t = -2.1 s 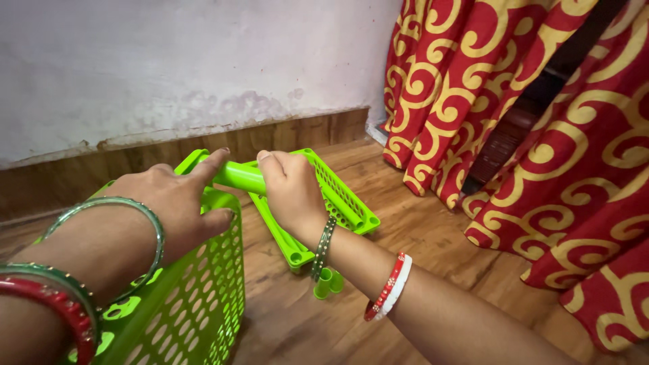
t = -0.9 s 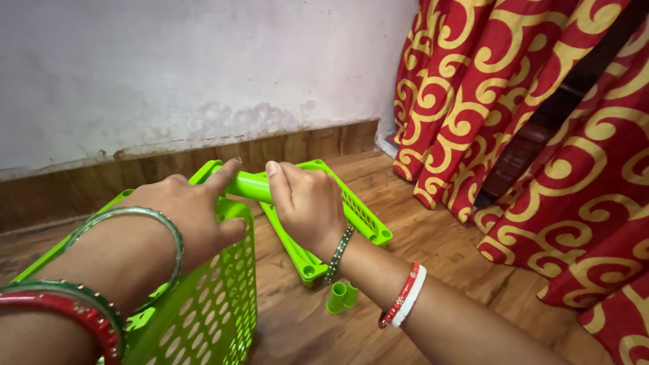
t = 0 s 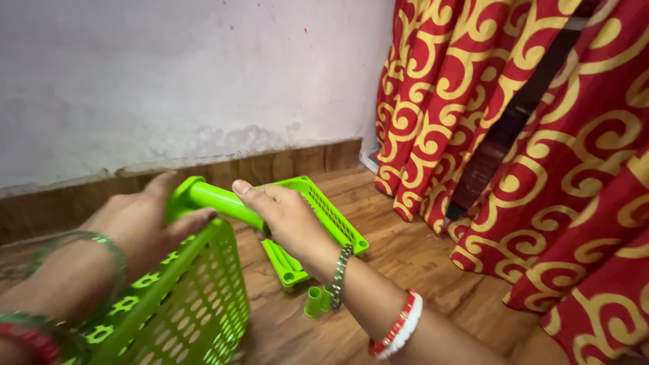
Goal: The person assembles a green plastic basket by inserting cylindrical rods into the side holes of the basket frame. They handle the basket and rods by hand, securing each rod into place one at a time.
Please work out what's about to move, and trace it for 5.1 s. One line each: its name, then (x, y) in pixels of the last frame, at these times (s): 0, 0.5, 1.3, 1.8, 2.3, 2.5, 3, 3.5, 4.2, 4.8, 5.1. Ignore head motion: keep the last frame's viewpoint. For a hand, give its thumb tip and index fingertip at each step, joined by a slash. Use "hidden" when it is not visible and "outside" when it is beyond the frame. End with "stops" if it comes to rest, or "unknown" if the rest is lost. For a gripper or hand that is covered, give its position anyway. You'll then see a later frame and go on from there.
green perforated plastic basket: (172, 294) (133, 298) (174, 283) (112, 316) (159, 300) (156, 310) (161, 319) (161, 319) (161, 319) (171, 318) (175, 317)
short green plastic tube leg: (228, 205) (142, 251) outside hidden hidden hidden hidden hidden hidden hidden hidden
short green plastic tube leg: (313, 301) (313, 301) (313, 301) (313, 301) (313, 301) (313, 301) (313, 301) (305, 299) (289, 295) (300, 276) (272, 256)
left hand: (207, 216)/(172, 175) (82, 244)/(64, 242) (91, 342)/(90, 333) (71, 362)/(50, 342) (173, 320)/(148, 264) (252, 278)/(236, 226) (308, 329)/(302, 314) (299, 336)/(285, 316) (296, 296)/(271, 278) (253, 241)/(245, 213) (239, 263)/(236, 234)
right hand: (244, 186)/(251, 219) (182, 254)/(173, 198) (180, 338)/(160, 285) (214, 301)/(214, 259) (244, 264)/(247, 236) (263, 272)/(264, 252) (320, 292)/(319, 279) (313, 295)/(310, 295) (306, 279)/(307, 268) (294, 282)/(301, 260) (266, 261)/(274, 239)

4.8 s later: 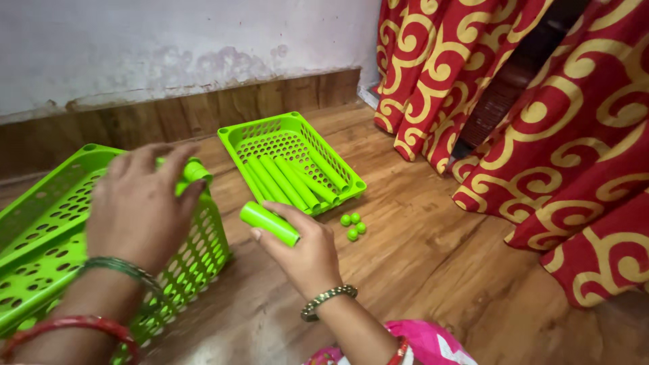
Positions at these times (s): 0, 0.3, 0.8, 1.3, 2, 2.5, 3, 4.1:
green perforated plastic basket: (132, 264) (145, 259) (161, 269) (161, 266) (170, 266) (168, 266) (166, 266) (162, 271)
short green plastic tube leg: (270, 224) (236, 200) (235, 199) (238, 200) (235, 201) (230, 199) (231, 200) (225, 199)
left hand: (200, 184)/(190, 148) (196, 208)/(195, 173) (207, 208)/(211, 171) (207, 223)/(210, 172) (204, 232)/(212, 178) (202, 229)/(207, 174) (199, 232)/(204, 178) (197, 232)/(200, 175)
right hand: (257, 233)/(268, 206) (224, 207)/(234, 181) (226, 203)/(237, 181) (225, 205)/(242, 184) (235, 191)/(231, 201) (225, 215)/(253, 210) (227, 205)/(245, 212) (221, 217)/(243, 200)

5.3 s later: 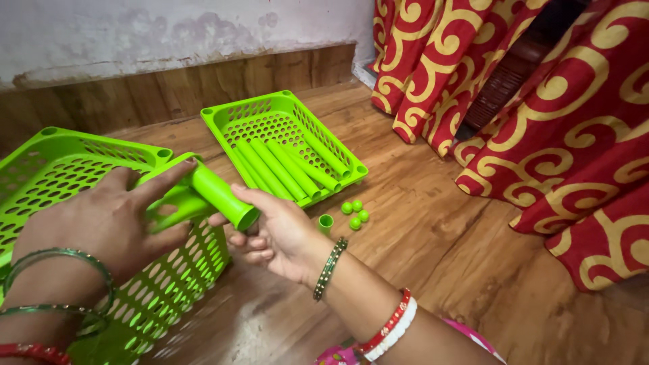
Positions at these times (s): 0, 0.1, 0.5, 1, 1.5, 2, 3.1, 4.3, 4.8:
right hand: (237, 187)/(220, 215) (220, 200)/(236, 199) (218, 210)/(242, 202) (211, 224)/(243, 193) (240, 188)/(223, 213) (217, 217)/(247, 198) (226, 189)/(231, 211) (222, 195)/(237, 192) (228, 189)/(228, 217)

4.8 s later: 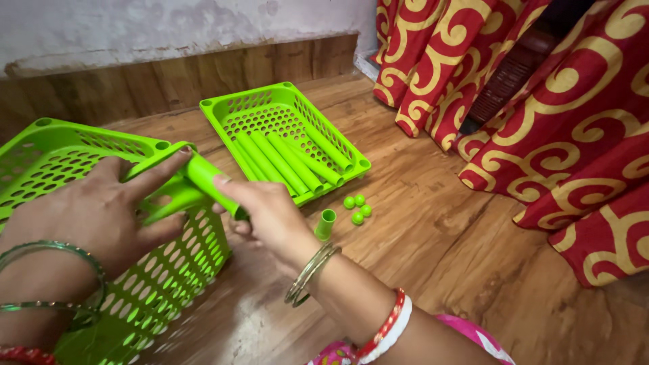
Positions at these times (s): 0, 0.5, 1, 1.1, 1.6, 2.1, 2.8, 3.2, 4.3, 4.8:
right hand: (221, 179)/(221, 208) (206, 209)/(233, 181) (235, 179)/(217, 207) (227, 176)/(221, 210) (209, 196)/(240, 194) (215, 187)/(237, 181) (230, 177)/(220, 206) (206, 207)/(236, 179) (208, 198)/(241, 193) (206, 192)/(230, 188)

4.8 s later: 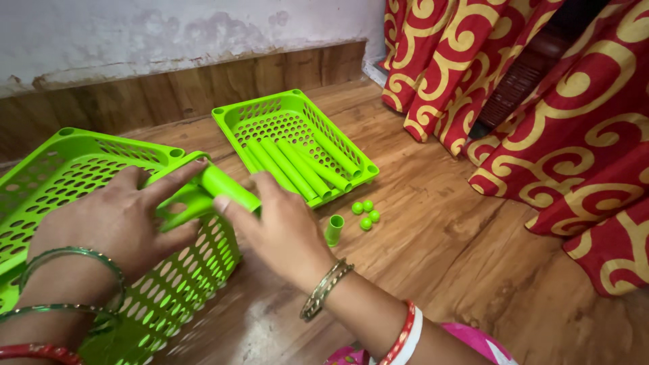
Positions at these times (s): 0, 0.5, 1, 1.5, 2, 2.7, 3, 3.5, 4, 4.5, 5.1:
green perforated plastic basket: (150, 274) (156, 273) (151, 274) (155, 272) (153, 274) (142, 283) (137, 281) stops
right hand: (221, 201)/(245, 196) (227, 199)/(241, 211) (220, 221)/(252, 190) (236, 191)/(232, 211) (223, 220)/(248, 182) (235, 192)/(241, 201) (227, 217)/(258, 200) (245, 193)/(242, 214) (228, 217)/(265, 203) (245, 189)/(246, 217) (227, 220)/(263, 206)

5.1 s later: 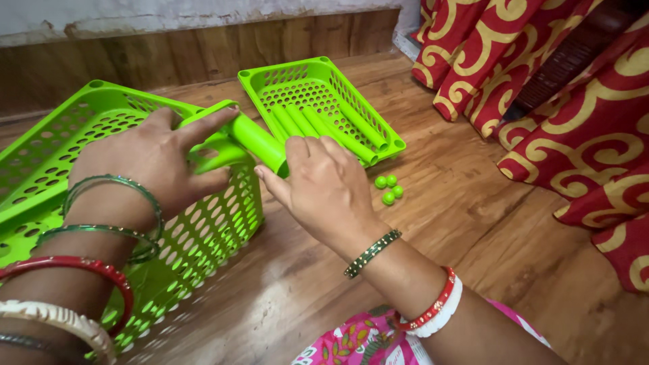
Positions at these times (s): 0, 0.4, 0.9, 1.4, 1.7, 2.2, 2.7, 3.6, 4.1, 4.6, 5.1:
green perforated plastic basket: (167, 223) (168, 224) (167, 226) (170, 228) (171, 227) (177, 225) (176, 224) (188, 222) stops
short green plastic tube leg: (260, 144) (261, 149) (259, 148) (262, 152) (266, 150) (263, 152) (257, 150) (255, 141) (268, 152) (259, 146) (270, 156)
left hand: (227, 181)/(229, 111) (228, 181)/(229, 114) (227, 182)/(229, 113) (229, 183)/(231, 116) (230, 184)/(230, 116) (229, 184)/(231, 115) (226, 186)/(231, 116) (233, 184)/(231, 113) (233, 187)/(239, 121) (236, 183)/(237, 119) (237, 186)/(241, 122)
right hand: (257, 171)/(293, 161) (275, 152)/(275, 185) (255, 173)/(283, 150) (276, 146)/(266, 180) (255, 168)/(282, 141) (272, 144)/(265, 174) (257, 173)/(265, 123) (253, 171)/(258, 120) (266, 147)/(258, 131) (255, 166)/(259, 118) (281, 142)/(267, 142)

